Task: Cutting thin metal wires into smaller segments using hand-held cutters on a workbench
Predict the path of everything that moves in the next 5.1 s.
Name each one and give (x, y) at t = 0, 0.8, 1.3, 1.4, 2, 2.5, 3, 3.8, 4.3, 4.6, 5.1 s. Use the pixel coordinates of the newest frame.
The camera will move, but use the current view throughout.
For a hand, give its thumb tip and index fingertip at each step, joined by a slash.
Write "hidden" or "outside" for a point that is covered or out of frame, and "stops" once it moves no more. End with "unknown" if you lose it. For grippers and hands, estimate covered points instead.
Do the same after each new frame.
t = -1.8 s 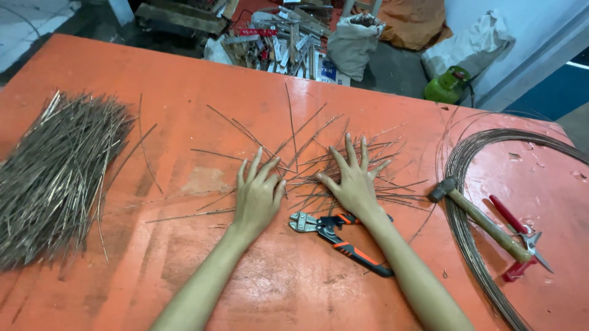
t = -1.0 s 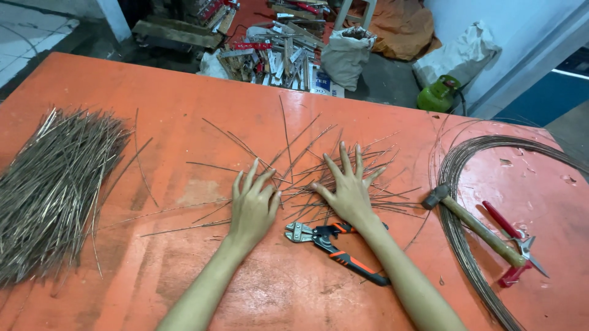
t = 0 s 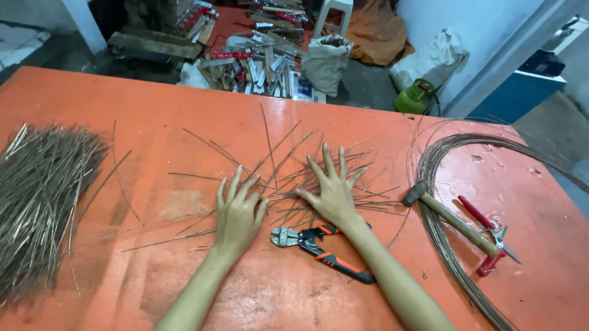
orange and black bolt cutters: (314, 244) (314, 244) (314, 244) (314, 244) (315, 244) (320, 227) (320, 221) (322, 214) (320, 209) (312, 205) (311, 201)
long thin metal wire: (249, 201) (251, 201) (250, 201) (250, 201) (247, 196) (245, 197) (245, 195) (258, 181) (254, 180) (246, 180) (240, 180)
left hand: (268, 200)/(262, 198) (275, 198)/(262, 200) (275, 197)/(261, 198) (274, 197)/(261, 198) (269, 192)/(256, 197) (267, 191)/(250, 193) (267, 190)/(253, 195) (273, 174)/(267, 175) (273, 174)/(266, 177) (263, 172)/(255, 176) (268, 170)/(259, 171)
right hand: (293, 190)/(305, 158) (285, 196)/(313, 145) (285, 195)/(311, 145) (285, 193)/(312, 144) (339, 272)/(336, 220) (336, 235)/(330, 212) (337, 247)/(323, 248) (318, 241)/(315, 233) (317, 236)/(318, 230) (309, 230)/(309, 224) (315, 230)/(310, 223)

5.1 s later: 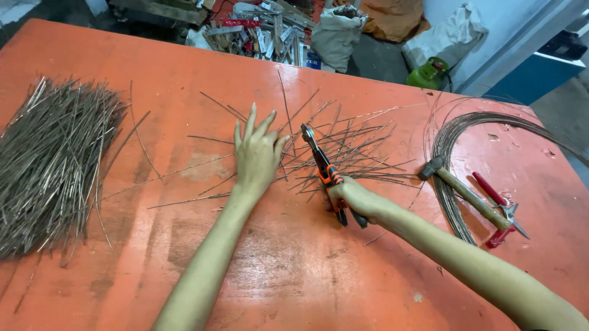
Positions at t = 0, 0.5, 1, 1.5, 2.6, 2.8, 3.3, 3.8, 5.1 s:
orange and black bolt cutters: (328, 171) (330, 183) (327, 207) stops
long thin metal wire: (261, 145) (264, 153) (261, 152) (257, 175) (257, 168) (263, 171) (281, 159) (268, 160) (255, 163)
left hand: (289, 137)/(280, 138) (283, 148)/(275, 153) (275, 150)/(270, 155) (342, 184)/(337, 189) (272, 170)/(269, 172) (281, 172)/(277, 174) (302, 158)/(299, 157) (281, 158)/(274, 165) (268, 161)/(263, 159)
right hand: (330, 200)/(325, 194) (335, 208)/(333, 206) (326, 238)/(337, 194) (351, 191)/(349, 183) (342, 149)/(352, 155) (347, 140)/(355, 149) (306, 148)/(324, 149) (303, 142)/(330, 117) (343, 129)/(345, 144)

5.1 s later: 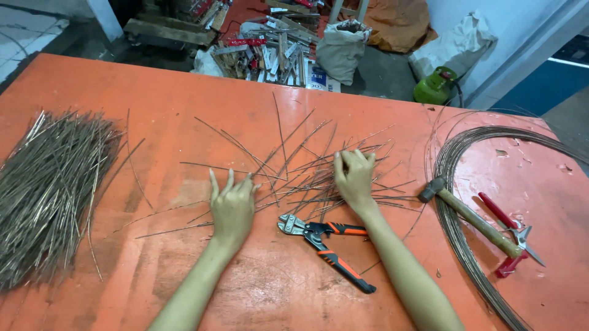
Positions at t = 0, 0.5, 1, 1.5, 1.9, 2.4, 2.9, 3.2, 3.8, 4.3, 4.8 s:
long thin metal wire: (245, 189) (243, 189) (247, 193) (243, 190) (244, 190) (246, 192) (251, 191) (254, 195) (256, 197) (250, 195) (251, 195)
left hand: (259, 187)/(253, 184) (258, 185)/(253, 185) (267, 189)/(258, 189) (258, 185)/(250, 183) (260, 187)/(252, 184) (260, 188)/(258, 184) (263, 188)/(260, 184) (271, 192)/(268, 189) (277, 197)/(275, 196) (267, 192)/(266, 191) (266, 193)/(266, 191)
right hand: (335, 152)/(338, 167) (336, 155)/(337, 168) (349, 155)/(349, 169) (343, 157)/(345, 171) (341, 158)/(344, 171) (333, 160)/(338, 164) (307, 173)/(310, 152) (304, 174)/(321, 142) (313, 174)/(332, 186) (316, 173)/(324, 184) (316, 171)/(324, 184)

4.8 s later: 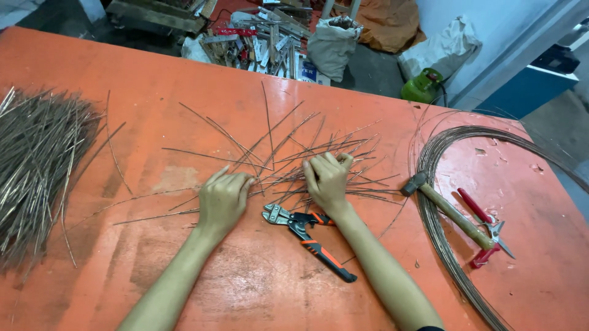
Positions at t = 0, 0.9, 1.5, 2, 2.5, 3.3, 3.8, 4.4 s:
left hand: (253, 182)/(252, 179) (252, 182)/(252, 180) (249, 178)/(247, 176) (253, 179)/(251, 175) (269, 187)/(264, 187) (247, 177)/(243, 171) (252, 179)/(247, 177) (247, 176)/(242, 172)
right hand: (304, 161)/(311, 174) (302, 160)/(310, 171) (302, 158)/(314, 145) (301, 158)/(312, 134) (294, 166)/(312, 176) (319, 154)/(320, 167) (325, 150)/(326, 167) (302, 158)/(307, 135)

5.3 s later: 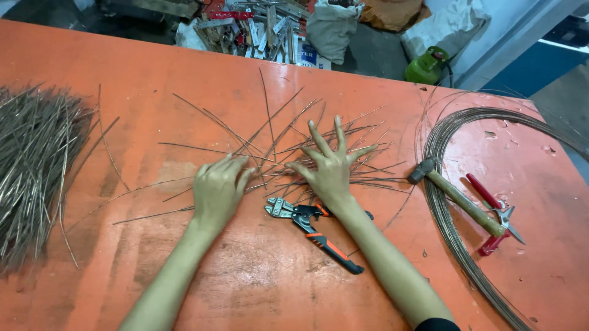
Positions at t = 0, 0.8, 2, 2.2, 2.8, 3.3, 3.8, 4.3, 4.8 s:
left hand: (252, 172)/(249, 161) (262, 171)/(253, 175) (261, 171)/(250, 175) (260, 171)/(250, 176) (261, 171)/(251, 177) (266, 172)/(254, 178) (260, 172)/(253, 174) (254, 169)/(241, 168) (265, 172)/(249, 175)
right hand: (282, 162)/(301, 151) (283, 165)/(305, 121) (283, 164)/(308, 123) (284, 163)/(306, 124) (281, 168)/(308, 120) (280, 169)/(311, 117) (281, 166)/(301, 127) (286, 157)/(308, 163) (280, 169)/(313, 114)

